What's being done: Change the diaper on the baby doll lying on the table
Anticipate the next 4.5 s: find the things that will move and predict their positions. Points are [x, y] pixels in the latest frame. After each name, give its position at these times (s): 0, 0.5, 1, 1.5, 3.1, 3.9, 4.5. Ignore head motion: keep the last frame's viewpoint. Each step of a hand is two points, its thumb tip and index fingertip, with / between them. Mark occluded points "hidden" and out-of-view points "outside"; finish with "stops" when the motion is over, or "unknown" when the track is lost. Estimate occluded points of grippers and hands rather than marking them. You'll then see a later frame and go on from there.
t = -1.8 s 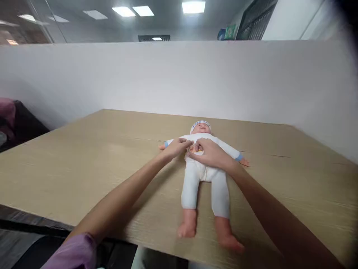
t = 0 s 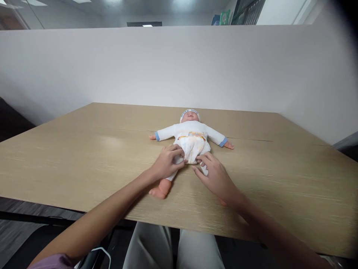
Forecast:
baby doll in white outfit: [191, 135] [191, 135] [191, 135] [191, 135] [190, 138] outside outside
white diaper with orange print: [191, 148] [191, 149] [192, 149] [191, 150] [191, 150] outside outside
left hand: [187, 161]/[184, 162] [187, 161]/[184, 163] [188, 160]/[180, 155] [189, 157]/[186, 159] [174, 135]/[171, 129] outside outside
right hand: [196, 166]/[195, 163] [194, 168]/[194, 162] [198, 160]/[205, 155] [199, 159]/[200, 160] unknown

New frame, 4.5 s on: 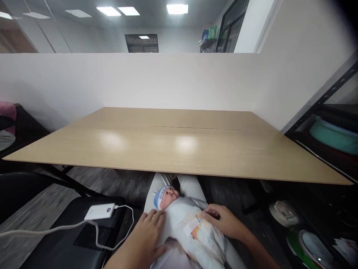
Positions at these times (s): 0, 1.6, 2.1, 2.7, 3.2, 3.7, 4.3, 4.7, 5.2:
baby doll in white outfit: [187, 223] [186, 214] [181, 209] [180, 218] [179, 219] [173, 229] [192, 177] [191, 171] [187, 142]
white diaper with orange print: [202, 238] hidden hidden [191, 183] [190, 182] hidden hidden hidden hidden
left hand: [167, 246]/[170, 217] [222, 239]/[221, 216] [217, 230]/[214, 210] [216, 255]/[218, 233] [218, 258]/[223, 236] [148, 238]/[139, 222] [169, 170]/[166, 160] [163, 161]/[160, 156] [167, 138]/[163, 137]

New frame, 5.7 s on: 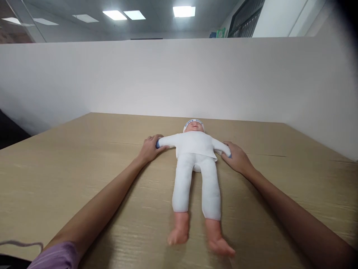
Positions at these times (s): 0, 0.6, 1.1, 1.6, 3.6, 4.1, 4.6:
baby doll in white outfit: [195, 151] [194, 142] stops
left hand: [168, 146]/[163, 138] [165, 143]/[163, 136] [154, 138]/[155, 141] [154, 138]/[155, 141] unknown
right hand: [222, 153]/[221, 145] [221, 146]/[223, 138] [235, 147]/[233, 145] [235, 147]/[235, 148] unknown

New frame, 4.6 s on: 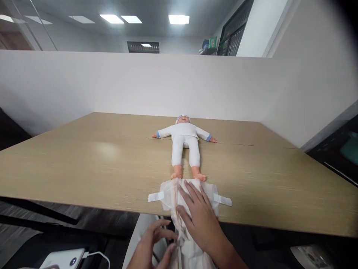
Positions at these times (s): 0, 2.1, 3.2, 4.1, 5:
baby doll in white outfit: [185, 134] [179, 131] [183, 136] [183, 143] [183, 143]
white diaper with orange print: [189, 217] hidden [183, 159] [183, 159] [184, 140]
left hand: [170, 243]/[166, 223] [193, 133]/[196, 126] [164, 168]/[175, 158] [175, 171]/[178, 157] [180, 127]/[180, 129]

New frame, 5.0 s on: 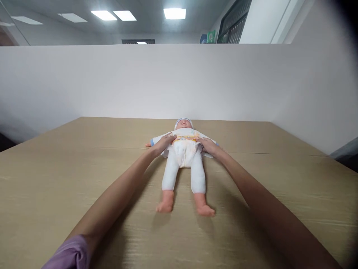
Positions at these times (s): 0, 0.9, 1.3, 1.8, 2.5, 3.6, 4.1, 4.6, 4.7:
white diaper with orange print: [185, 152] [186, 170] [187, 176] [187, 177] [185, 174] [183, 178] stops
left hand: [179, 136]/[180, 138] [180, 147]/[180, 146] [205, 167]/[200, 156] [204, 167]/[200, 156] [184, 155]/[180, 139] [157, 156]/[153, 165] stops
right hand: [195, 139]/[194, 143] [214, 169]/[217, 168] [212, 171]/[219, 171] [210, 156]/[213, 163] [203, 171]/[195, 160] [170, 165]/[178, 162] [168, 158]/[177, 158] unknown

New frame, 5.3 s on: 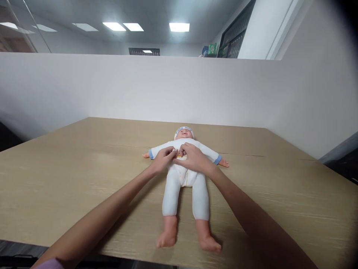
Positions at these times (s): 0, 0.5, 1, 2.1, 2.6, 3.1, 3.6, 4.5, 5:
baby doll in white outfit: [185, 158] [185, 158] [185, 158] [185, 158] [185, 158] [185, 158] [185, 158] [184, 155] outside
white diaper with orange print: [185, 171] [185, 170] [185, 168] [185, 168] [184, 170] [186, 171] [184, 171] [186, 168] outside
left hand: [177, 149]/[173, 158] [180, 153]/[174, 154] [183, 191]/[181, 193] [181, 183]/[175, 185] [181, 178]/[170, 170] [182, 178]/[179, 178] [180, 175]/[178, 176] [169, 151]/[164, 149] outside/[169, 266]
right hand: [173, 160]/[182, 157] [182, 153]/[186, 153] [192, 191]/[191, 187] [188, 188]/[190, 188] [193, 181]/[200, 175] [192, 181]/[193, 180] [195, 178]/[195, 177] [202, 150]/[202, 150] [239, 216]/[225, 194]

